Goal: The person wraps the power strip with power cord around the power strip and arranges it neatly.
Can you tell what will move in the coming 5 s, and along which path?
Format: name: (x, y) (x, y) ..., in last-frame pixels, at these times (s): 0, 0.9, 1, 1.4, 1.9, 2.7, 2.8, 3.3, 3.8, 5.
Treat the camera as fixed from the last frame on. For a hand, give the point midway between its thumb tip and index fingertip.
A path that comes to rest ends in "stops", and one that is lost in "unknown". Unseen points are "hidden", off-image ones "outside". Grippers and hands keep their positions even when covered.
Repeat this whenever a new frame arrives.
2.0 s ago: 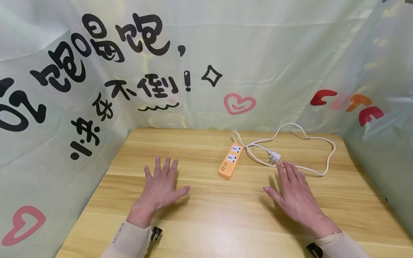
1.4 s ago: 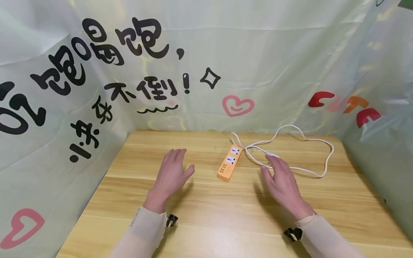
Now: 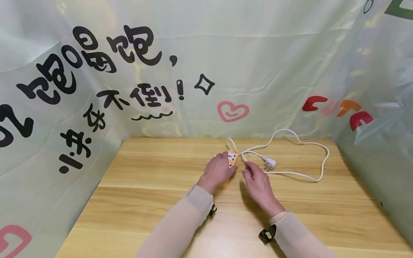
orange power strip with white cord: (228, 167) (220, 165) (219, 166) (219, 168) (215, 176) (203, 174) (203, 173) (205, 187) (211, 198) (200, 172)
left hand: (235, 161) (225, 161) (225, 160) (226, 164) (226, 171) (214, 171) (213, 170) (216, 185) (221, 200) (208, 171)
right hand: (249, 166) (243, 160) (244, 159) (247, 146) (249, 142) (239, 149) (239, 149) (241, 158) (236, 171) (214, 179)

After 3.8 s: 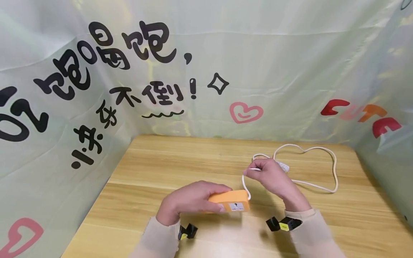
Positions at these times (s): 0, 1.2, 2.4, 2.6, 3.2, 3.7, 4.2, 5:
orange power strip with white cord: (223, 202) (213, 175) (219, 221) (223, 219) (218, 184) (216, 178) (208, 172) (211, 171)
left hand: (233, 206) (220, 174) (227, 225) (229, 223) (225, 189) (219, 176) (213, 173) (216, 175)
right hand: (249, 175) (227, 183) (248, 207) (244, 203) (237, 188) (242, 188) (241, 182) (248, 182)

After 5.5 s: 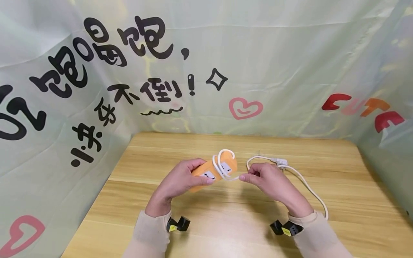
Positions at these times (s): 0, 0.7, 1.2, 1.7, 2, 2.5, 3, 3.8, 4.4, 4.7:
orange power strip with white cord: (212, 173) (216, 187) (220, 198) (224, 205) (224, 206) (218, 190) (219, 179) (215, 168) stops
left hand: (216, 177) (218, 194) (222, 204) (225, 211) (224, 210) (222, 195) (219, 183) (217, 172) stops
right hand: (251, 180) (247, 182) (245, 185) (242, 186) (240, 190) (235, 185) (240, 180) (239, 176) (240, 173) (246, 177)

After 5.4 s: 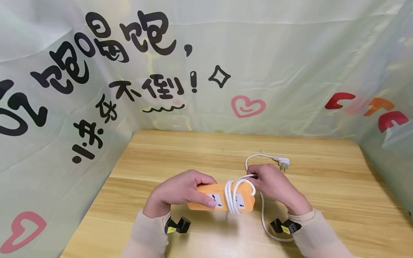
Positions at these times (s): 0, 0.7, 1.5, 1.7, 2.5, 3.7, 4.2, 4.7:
orange power strip with white cord: (221, 198) (225, 211) (222, 199) (221, 194) (214, 166) stops
left hand: (220, 202) (225, 216) (223, 205) (222, 200) (215, 170) stops
right hand: (250, 183) (243, 187) (241, 185) (240, 182) (238, 177) (244, 179) (244, 181) (248, 176)

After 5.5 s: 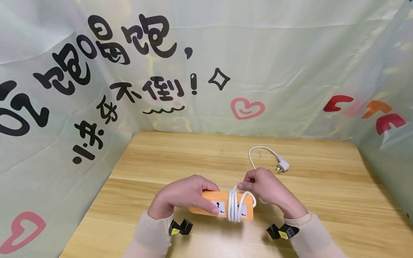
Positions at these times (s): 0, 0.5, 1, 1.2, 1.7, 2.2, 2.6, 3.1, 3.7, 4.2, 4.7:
orange power strip with white cord: (221, 204) (225, 211) (220, 199) (218, 192) (217, 176) (215, 168) (215, 166) (213, 165) (210, 164) (219, 184) (226, 210)
left hand: (222, 210) (223, 215) (220, 205) (219, 199) (217, 183) (215, 174) (216, 170) (214, 169) (212, 171) (218, 192) (223, 215)
right hand: (246, 189) (243, 190) (237, 189) (235, 183) (234, 183) (233, 183) (237, 183) (237, 180) (245, 180) (249, 182) (245, 194)

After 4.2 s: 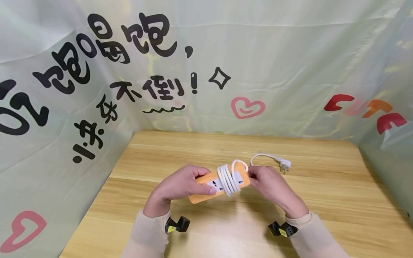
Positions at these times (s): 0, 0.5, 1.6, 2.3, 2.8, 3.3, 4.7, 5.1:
orange power strip with white cord: (219, 183) (227, 209) (221, 190) (220, 170) (217, 163) (220, 163) (222, 179) (228, 209)
left hand: (218, 191) (223, 214) (221, 196) (220, 178) (219, 169) (221, 170) (219, 185) (223, 212)
right hand: (249, 181) (246, 193) (235, 186) (234, 183) (236, 180) (238, 178) (245, 176) (245, 188)

